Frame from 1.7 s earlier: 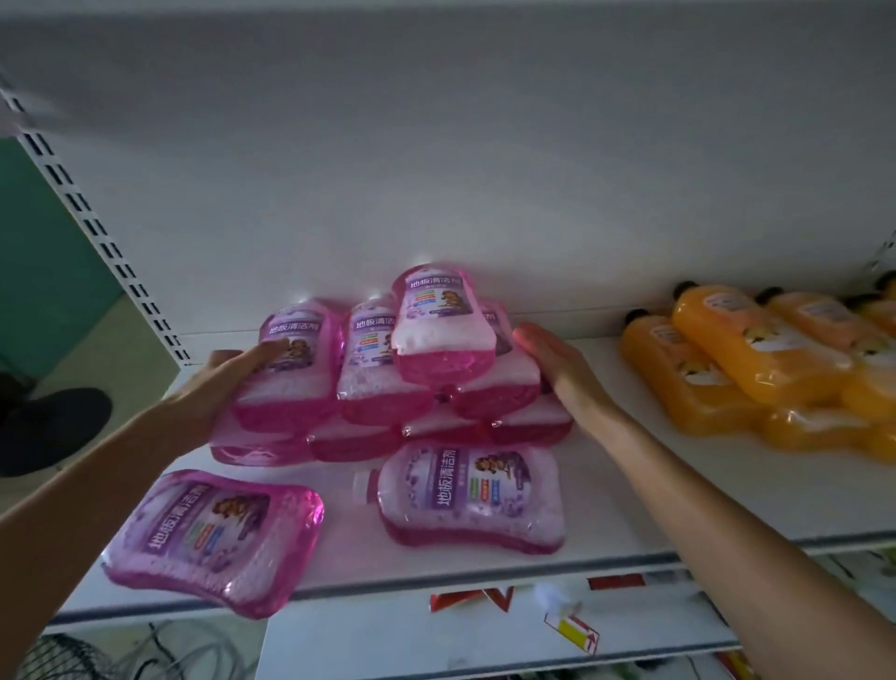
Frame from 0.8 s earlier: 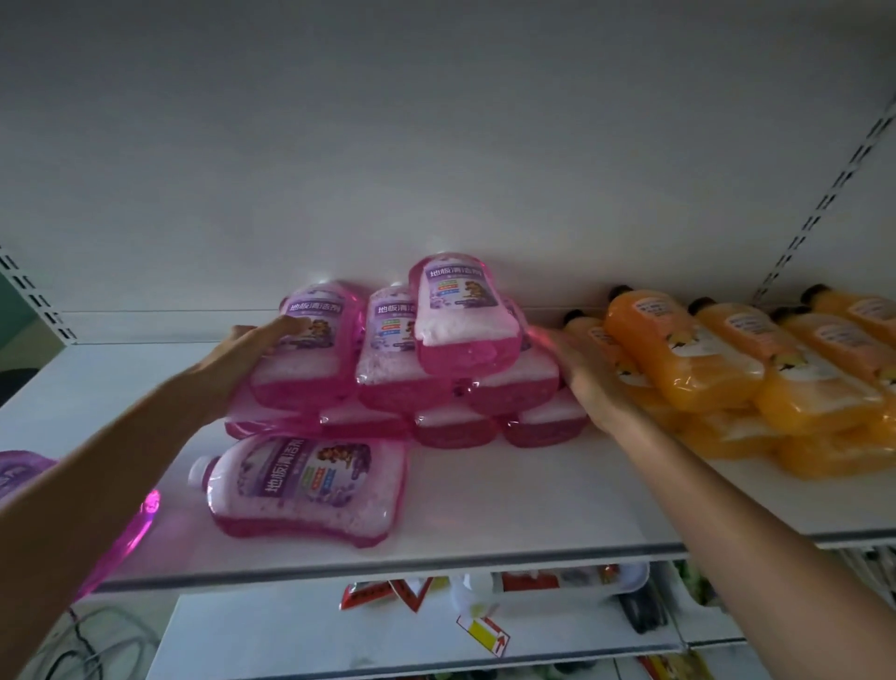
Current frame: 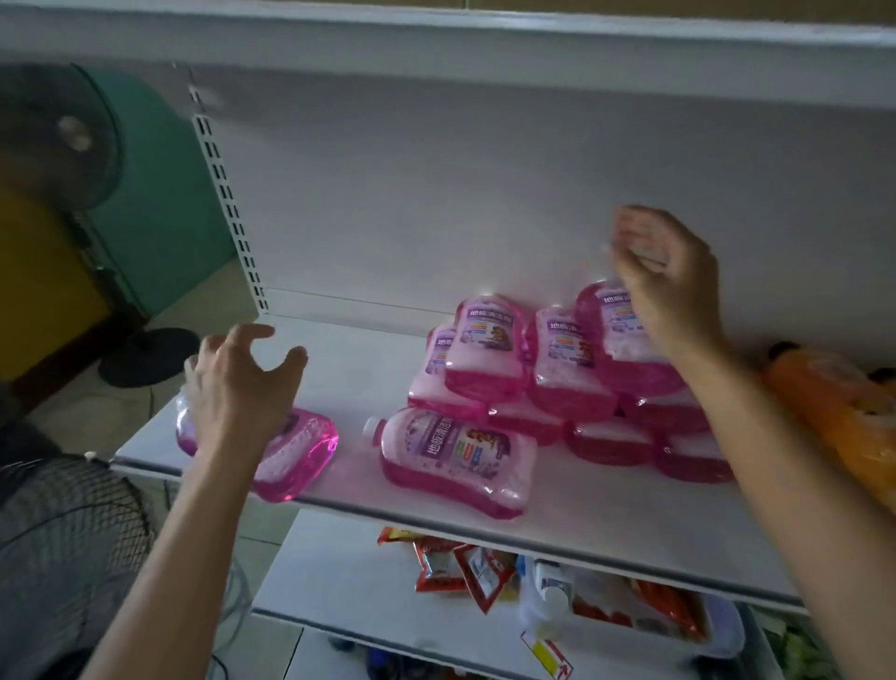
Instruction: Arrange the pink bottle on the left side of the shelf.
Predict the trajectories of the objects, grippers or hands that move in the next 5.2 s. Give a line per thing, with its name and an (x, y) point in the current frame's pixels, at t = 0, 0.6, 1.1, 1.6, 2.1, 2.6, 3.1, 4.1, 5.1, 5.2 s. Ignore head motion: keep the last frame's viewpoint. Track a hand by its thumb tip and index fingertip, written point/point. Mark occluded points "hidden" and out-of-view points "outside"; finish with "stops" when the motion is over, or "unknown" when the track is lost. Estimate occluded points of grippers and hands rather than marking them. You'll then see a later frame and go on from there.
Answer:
pink floor cleaner bottle: (273, 446) (276, 417) (295, 354) (304, 294) (274, 280) (284, 269) stops
pink floor cleaner bottle: (455, 458) (455, 458) (455, 458) (455, 458) (455, 458) (455, 458) (433, 457) (312, 353) (251, 299) (254, 298)
left hand: (300, 344)/(262, 325) (295, 427)/(249, 385) (306, 377)/(293, 355) (282, 379)/(283, 363) (285, 385)/(287, 359) (349, 467)/(356, 475) (450, 465)/(386, 463) (318, 422)/(280, 343) (277, 397)/(273, 368) (288, 399)/(288, 375)
right hand: (606, 246)/(612, 215) (264, 402)/(282, 340) (282, 338)/(298, 289) (295, 302)/(318, 247) (259, 282)/(288, 236) (359, 413)/(360, 383) (355, 431)/(370, 410) (307, 354)/(322, 284) (254, 318)/(250, 246) (282, 304)/(289, 238)

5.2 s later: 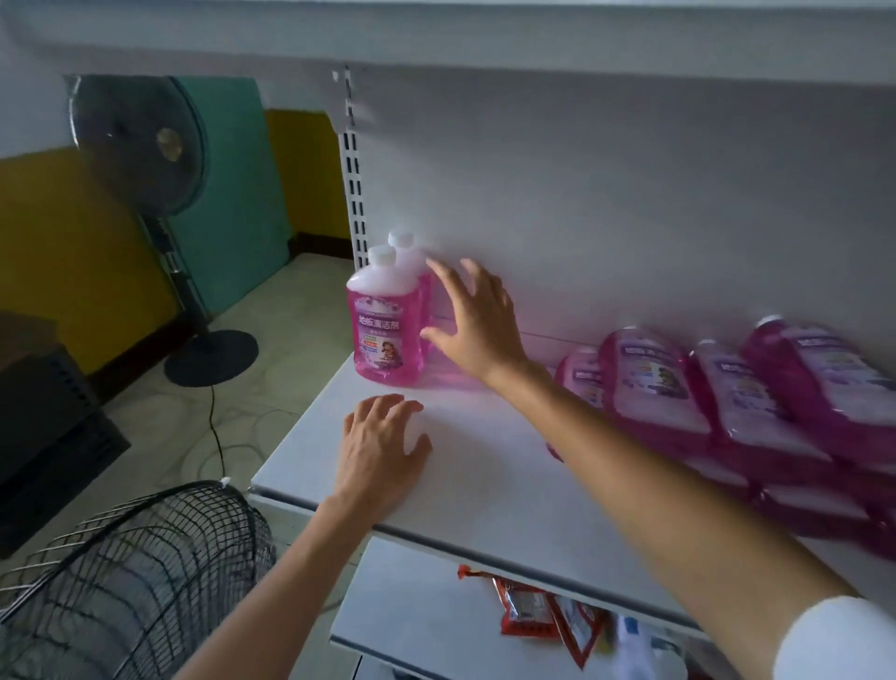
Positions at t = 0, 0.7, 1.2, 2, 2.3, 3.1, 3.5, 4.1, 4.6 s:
pink floor cleaner bottle: (652, 388) (641, 379) (616, 340) (496, 353) (499, 325) (472, 307) (486, 296) stops
left hand: (428, 431)/(420, 401) (679, 416)/(614, 376) (631, 437)/(577, 329) (475, 420)/(456, 366) (459, 432)/(463, 412) (462, 428)/(458, 417) (526, 424)/(508, 411) (608, 436)/(580, 410) (556, 461)/(544, 393)
right hand: (422, 328)/(435, 258) (636, 326)/(655, 343) (616, 330)/(625, 265) (493, 367)/(511, 305) (494, 349)/(513, 289) (466, 323)/(486, 267) (585, 325)/(610, 300) (572, 370)/(588, 345) (573, 407)/(592, 320)

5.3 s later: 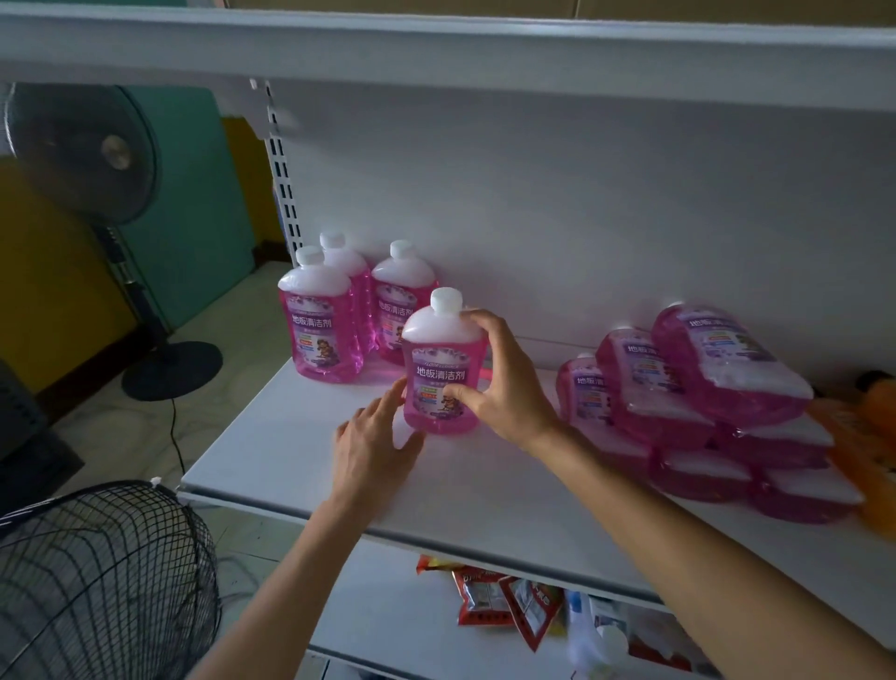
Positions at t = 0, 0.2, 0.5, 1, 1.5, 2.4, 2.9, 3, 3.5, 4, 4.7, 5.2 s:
pink floor cleaner bottle: (444, 365) (414, 347) (395, 330) stops
pink floor cleaner bottle: (729, 363) (729, 363) (729, 363) (729, 363) (722, 362) (563, 346) (490, 344) (486, 335) (470, 316) (483, 299) stops
pink floor cleaner bottle: (651, 386) (651, 386) (651, 386) (651, 386) (651, 386) (651, 386) (651, 386) (651, 386) (651, 386) (651, 386) (655, 386) (643, 341)
left hand: (425, 424)/(404, 371) (414, 439)/(397, 412) (409, 440)/(400, 416) (563, 377)/(573, 356) (769, 380)/(689, 350) (531, 441)/(494, 338) (448, 450)/(448, 434) (444, 449)/(447, 431) (444, 448)/(447, 428) (557, 404)/(546, 393) (671, 415)/(618, 386) (646, 427)/(589, 339)
right hand: (445, 387)/(464, 316) (414, 371)/(434, 302) (391, 355)/(411, 290) (581, 285)/(600, 232) (704, 317)/(695, 340) (553, 351)/(580, 272) (486, 356)/(509, 299) (480, 348)/(503, 291) (474, 331)/(489, 272) (595, 270)/(606, 251) (644, 353)/(671, 377) (647, 338)/(663, 263)

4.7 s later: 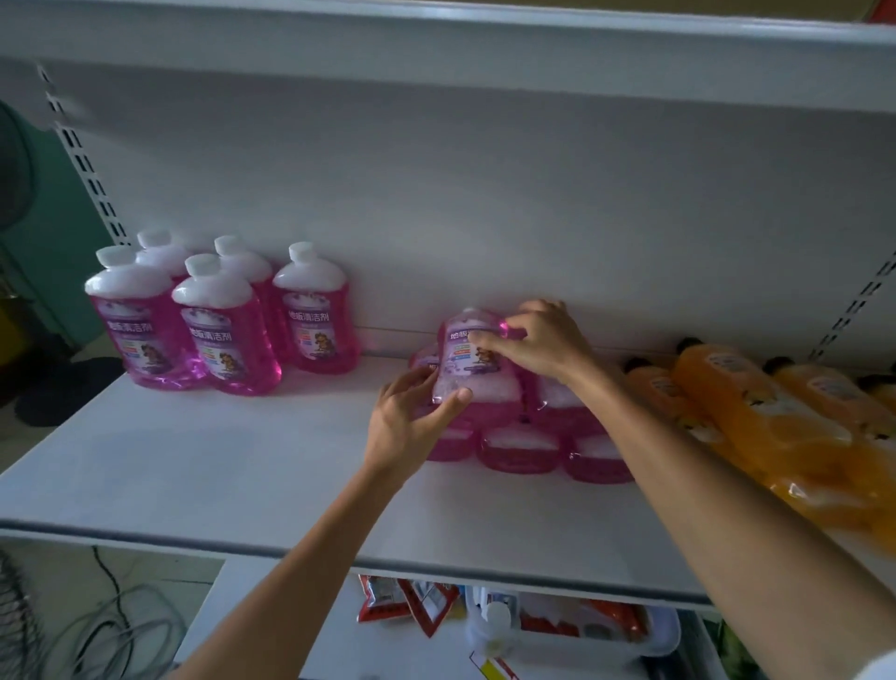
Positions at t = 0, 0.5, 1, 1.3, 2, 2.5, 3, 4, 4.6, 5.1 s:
pink floor cleaner bottle: (476, 367) (439, 325) (327, 385) (306, 382) (300, 337) stops
pink floor cleaner bottle: (438, 421) (438, 421) (438, 421) (438, 421) (438, 421) (438, 421) (438, 421) (423, 366) (415, 360) (395, 357)
left hand: (466, 394)/(449, 370) (446, 408)/(395, 325) (310, 457)/(275, 372) (292, 449)/(267, 389) (269, 459)/(276, 433) (278, 449)/(283, 425) (408, 422)/(391, 393) (422, 407)/(394, 351) (409, 413)/(380, 349) (344, 434)/(356, 419)
right hand: (468, 336)/(505, 358) (441, 321)/(454, 246) (321, 387)/(357, 315) (297, 386)/(336, 316) (292, 358)/(320, 290) (285, 350)/(323, 274) (445, 327)/(486, 288) (408, 351)/(423, 305) (419, 378)/(437, 295) (408, 383)/(433, 306)

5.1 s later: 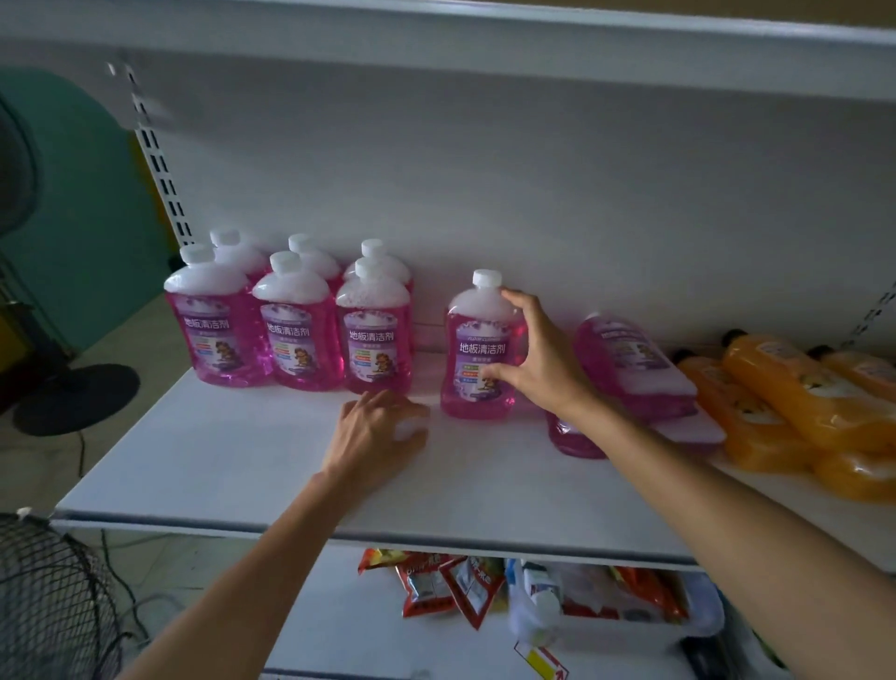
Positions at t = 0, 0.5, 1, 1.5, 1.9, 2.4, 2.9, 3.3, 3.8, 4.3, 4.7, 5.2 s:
pink floor cleaner bottle: (482, 348) (452, 323) (446, 309) (467, 284) stops
pink floor cleaner bottle: (633, 366) (633, 366) (633, 366) (633, 366) (619, 368) (620, 359) (565, 317) (457, 367) (443, 356) (455, 336) (459, 336) (451, 336)
pink floor cleaner bottle: (574, 429) (574, 429) (574, 429) (574, 429) (574, 429) (574, 429) (574, 429) (574, 429) (574, 429) (574, 429) (574, 429) (584, 404)
left hand: (422, 424)/(430, 411) (421, 428)/(427, 413) (423, 426)/(424, 418) (530, 378)/(523, 359) (635, 351)/(592, 355) (653, 370)/(617, 344) (592, 372)/(526, 303) (463, 420)/(418, 347) (440, 426)/(401, 361) (455, 440)/(431, 374) (459, 430)/(459, 390) (604, 399)/(540, 382)
right hand: (481, 375)/(504, 300) (451, 347)/(476, 278) (448, 332)/(467, 265) (556, 281)/(566, 244) (598, 329)/(592, 326) (610, 327)/(617, 316) (557, 321)/(587, 250) (453, 386)/(470, 299) (436, 381)/(466, 305) (444, 357)/(473, 287) (457, 360)/(485, 275) (577, 357)/(593, 359)

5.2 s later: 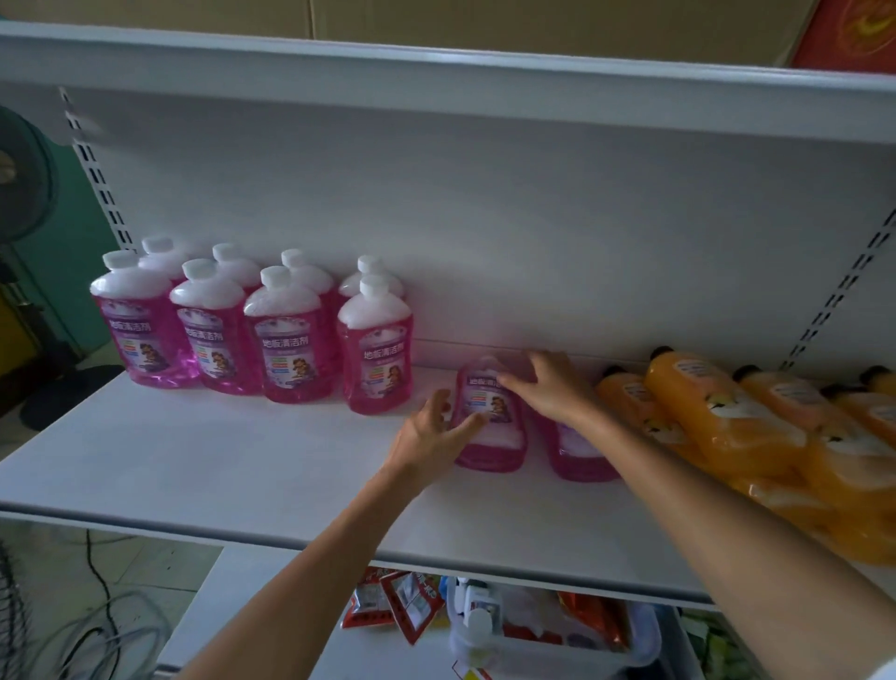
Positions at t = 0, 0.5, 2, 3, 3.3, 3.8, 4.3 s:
pink floor cleaner bottle: (489, 415) (487, 412) (446, 339) (433, 327) stops
pink floor cleaner bottle: (580, 437) (580, 437) (580, 437) (568, 423) (544, 430) (497, 427) (454, 384)
left hand: (495, 410)/(455, 392) (487, 421)/(459, 384) (392, 396)/(353, 391) (488, 432)/(491, 401) (507, 417)/(493, 405) (509, 449)/(502, 402) (467, 444)/(430, 354)
right hand: (493, 369)/(518, 371) (491, 362)/(511, 373) (442, 349)/(470, 298) (537, 375)/(556, 358) (510, 385)/(542, 378) (488, 386)/(503, 374) (462, 380)/(496, 314)

